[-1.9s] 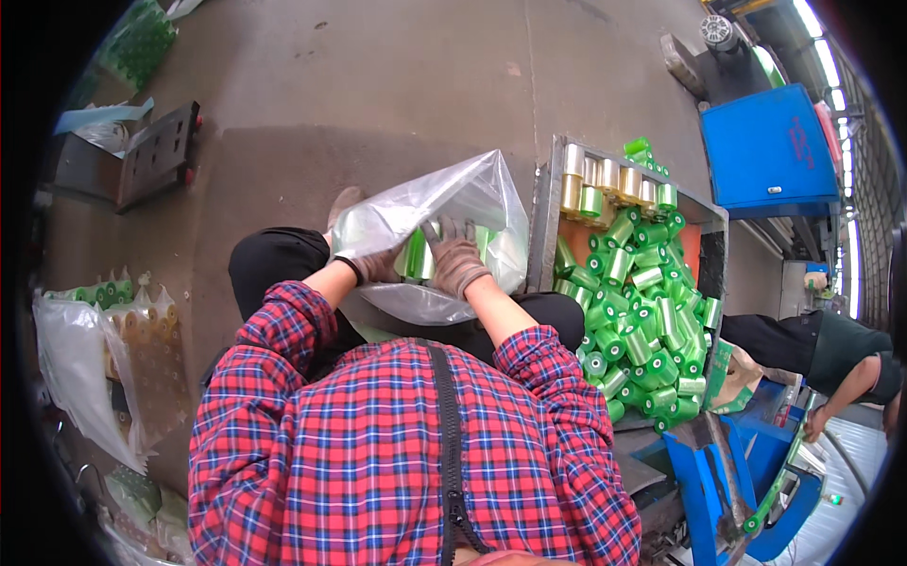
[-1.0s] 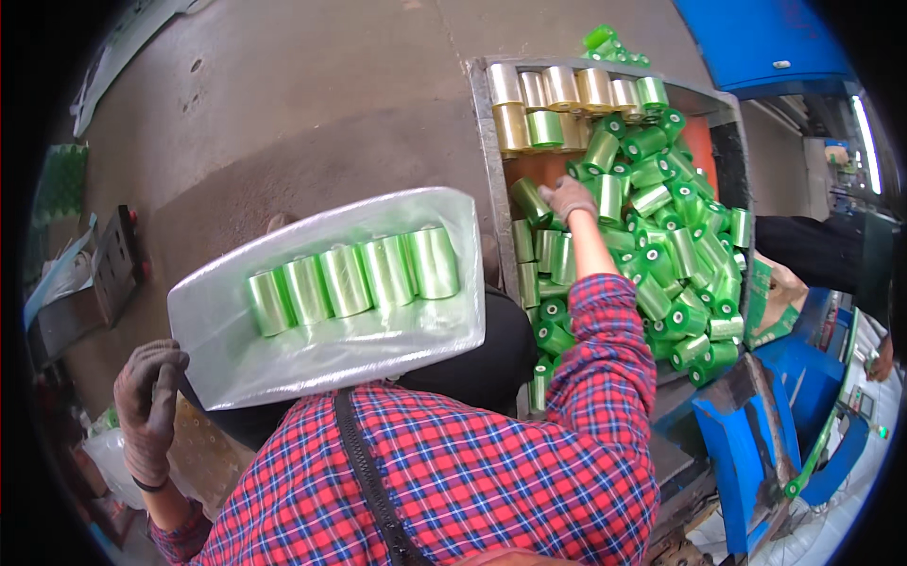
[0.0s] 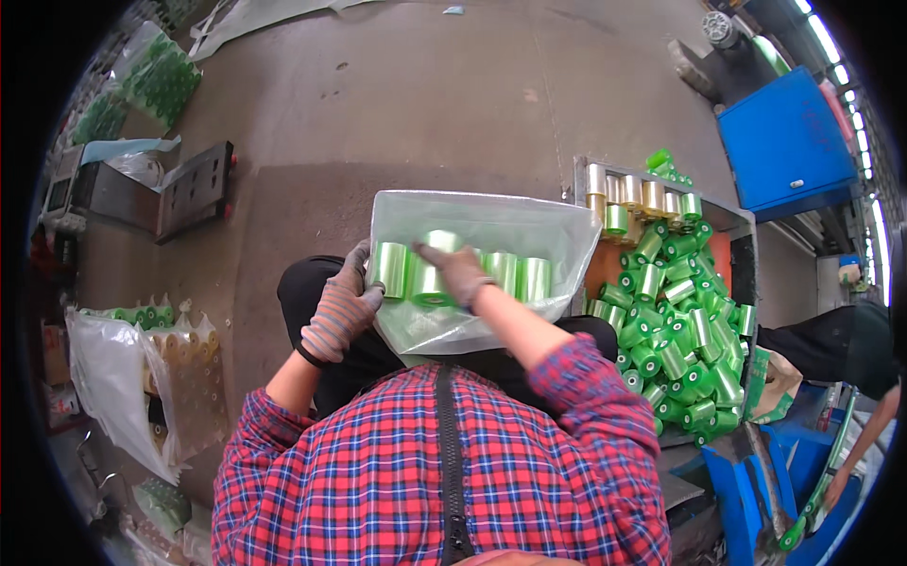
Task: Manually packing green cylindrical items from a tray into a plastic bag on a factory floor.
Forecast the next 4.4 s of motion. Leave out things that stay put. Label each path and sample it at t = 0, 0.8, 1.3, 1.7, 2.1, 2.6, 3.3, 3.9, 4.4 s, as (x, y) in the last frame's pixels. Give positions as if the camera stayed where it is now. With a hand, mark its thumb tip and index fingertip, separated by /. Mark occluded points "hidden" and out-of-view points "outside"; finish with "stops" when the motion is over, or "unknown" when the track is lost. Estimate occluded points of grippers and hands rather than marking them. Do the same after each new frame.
green film roll: hidden (631, 408) (705, 344) (486, 272) (462, 278) hidden hidden hidden hidden
green film roll: hidden hidden (612, 411) (632, 403) (514, 289) hidden hidden hidden hidden
green film roll: hidden hidden hidden hidden hidden hidden (587, 383) (603, 321) hidden
left hand: (377, 286)/(369, 243) (514, 266)/(524, 229) (630, 325)/(638, 247) (484, 286)/(475, 267) (496, 324)/(489, 298) (345, 285)/(367, 224) (419, 305)/(440, 235) (462, 368)/(472, 349) (355, 285)/(371, 240)
right hand: (430, 259)/(434, 244) (630, 402)/(626, 406) (587, 409)/(612, 396) (645, 406)/(642, 394) (525, 287)/(527, 265) (565, 253)/(573, 237) (576, 379)/(585, 378) (630, 321)/(592, 287) (565, 256)/(568, 238)

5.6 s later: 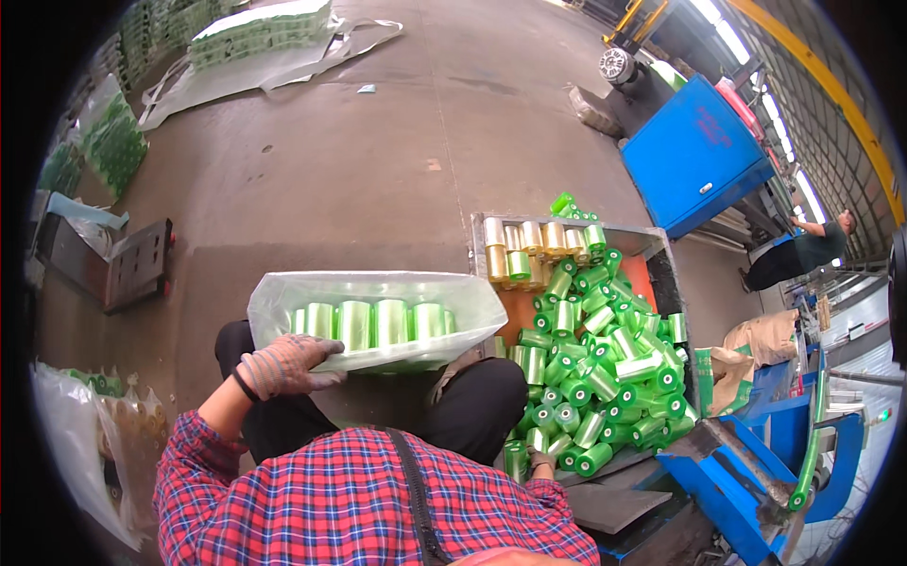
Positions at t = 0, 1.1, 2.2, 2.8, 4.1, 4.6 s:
green film roll: (539, 443) (384, 309) (384, 324) (384, 324) hidden hidden
left hand: (342, 377)/(338, 345) (288, 300)/(287, 273) (215, 288)/(205, 274) (221, 301)/(211, 282) (191, 296)/(184, 274) (193, 295)/(183, 276)
right hand: (531, 447)/(545, 458) (351, 307)/(406, 286) (558, 424)/(582, 413) (555, 423)/(583, 413) (651, 344)/(672, 348) (621, 347)/(647, 336)

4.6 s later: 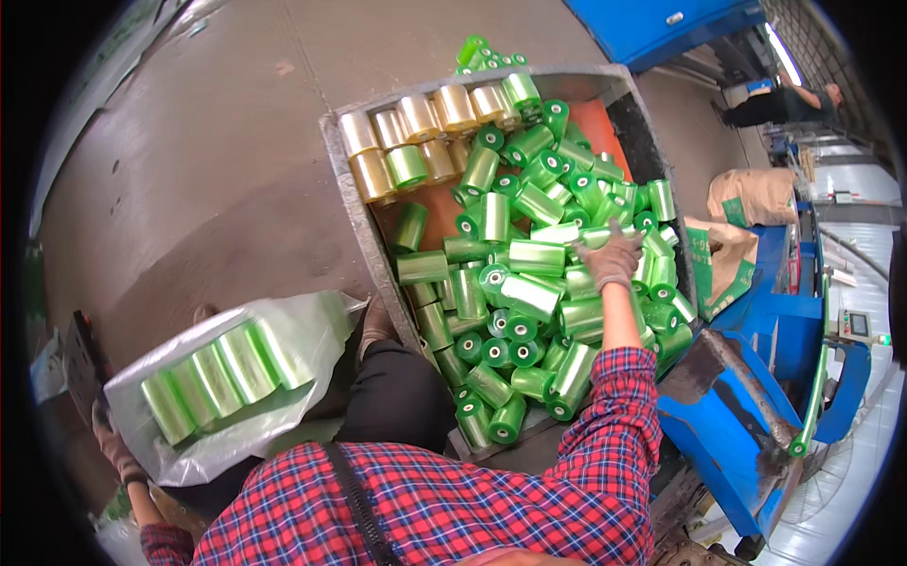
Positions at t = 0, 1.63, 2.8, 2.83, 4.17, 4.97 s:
green film roll: hidden (496, 332) (272, 325) (276, 325) (262, 356) (262, 356)
green film roll: hidden hidden (478, 368) (469, 386) hidden hidden
green film roll: hidden hidden hidden hidden (484, 264) (222, 363)
left hand: (109, 409)/(94, 397) (157, 450)/(141, 422) (278, 332)/(260, 316) (283, 334)/(261, 316) (114, 422)/(101, 403) (120, 373)/(123, 370)
right hand: (576, 246)/(611, 224) (475, 333)/(504, 327) (507, 395)/(466, 361) (508, 417)/(458, 371) (487, 270)/(494, 247) (330, 226)/(329, 218)

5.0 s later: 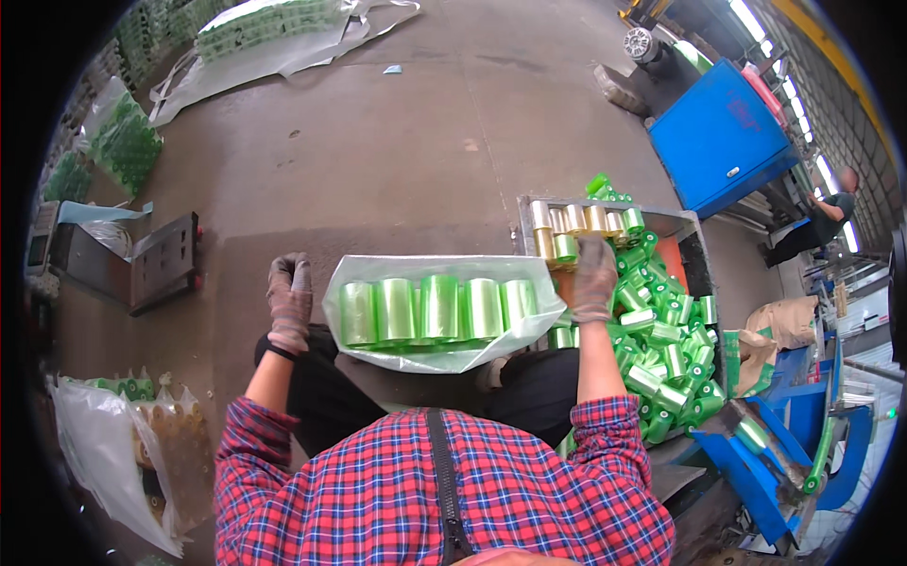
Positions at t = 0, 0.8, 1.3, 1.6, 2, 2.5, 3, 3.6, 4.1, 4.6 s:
clear plastic bag: (441, 311) (453, 305) (461, 303) (459, 328) (452, 304) (458, 305) (462, 299) (490, 286) (448, 305) (433, 295)
green film roll: hidden hidden hidden hidden hidden hidden (565, 355) (579, 360) (429, 299) hidden
left hand: (324, 264)/(317, 267) (329, 262)/(330, 285) (327, 232)/(320, 242) (429, 272)/(437, 262) (445, 333)/(457, 275) (337, 295)/(348, 265) (336, 319)/(366, 279) (427, 354)/(435, 295) (324, 290)/(310, 252) (228, 254)/(211, 223)
right hand: (576, 251)/(573, 248) (585, 258)/(575, 266) (586, 254)/(587, 256) (517, 284)/(516, 278) (484, 316)/(501, 311) (555, 273)/(563, 259) (560, 363)/(578, 363) (576, 378)/(577, 366) (423, 289)/(398, 276) (586, 286)/(597, 282)

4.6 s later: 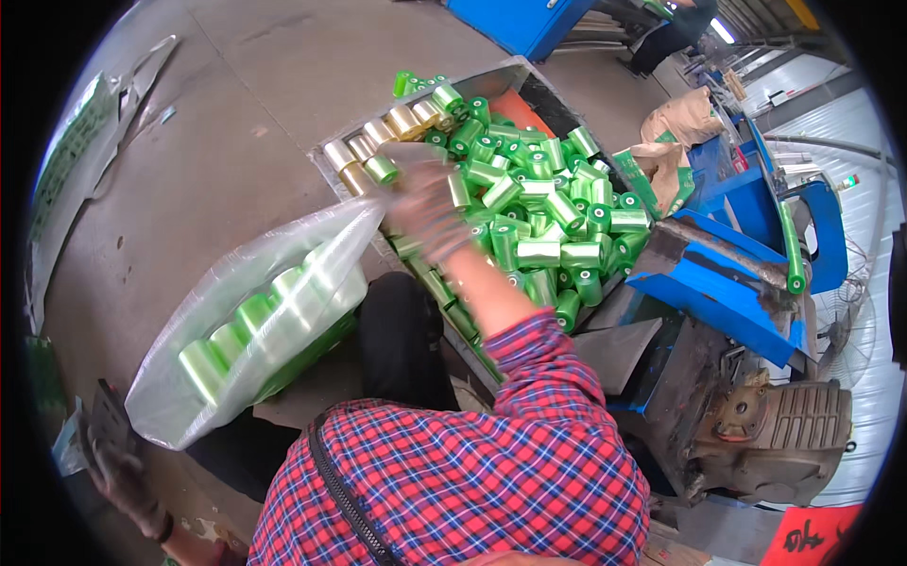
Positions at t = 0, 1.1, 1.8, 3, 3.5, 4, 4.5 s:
clear plastic bag: (255, 323) (258, 320) (254, 328) (254, 328) (223, 354) (253, 331) (268, 319)
green film roll: hidden (250, 327) (302, 275) (302, 275) (302, 275) (302, 275) hidden
green film roll: hidden hidden hidden (475, 251) (240, 331) hidden hidden
left hand: (106, 433)/(87, 420) (320, 418)/(326, 395) (178, 376)/(177, 338) (264, 275)/(242, 291) (292, 425)/(271, 401) (273, 338)/(265, 278) (262, 387)/(225, 319)
right hand: (386, 207)/(399, 194) (215, 329)/(254, 293) (500, 138)/(511, 127) (492, 250)/(470, 234) (218, 340)/(243, 297) (478, 189)/(472, 192) (413, 252)/(409, 239)

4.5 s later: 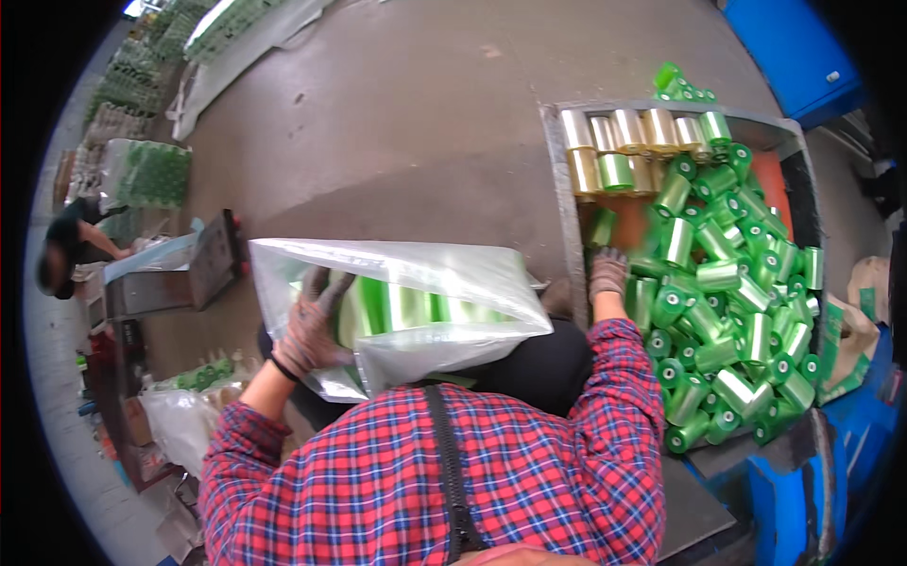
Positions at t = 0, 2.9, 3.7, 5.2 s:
clear plastic bag: (397, 314) (378, 288) (362, 310) (362, 310)
left hand: (363, 349)/(353, 268) (273, 295)/(270, 261) (218, 376)/(223, 343) (361, 341)/(341, 279)
right hand: (595, 261)/(598, 244) (432, 309)/(410, 252) (746, 357)/(763, 334) (622, 373)/(650, 371)

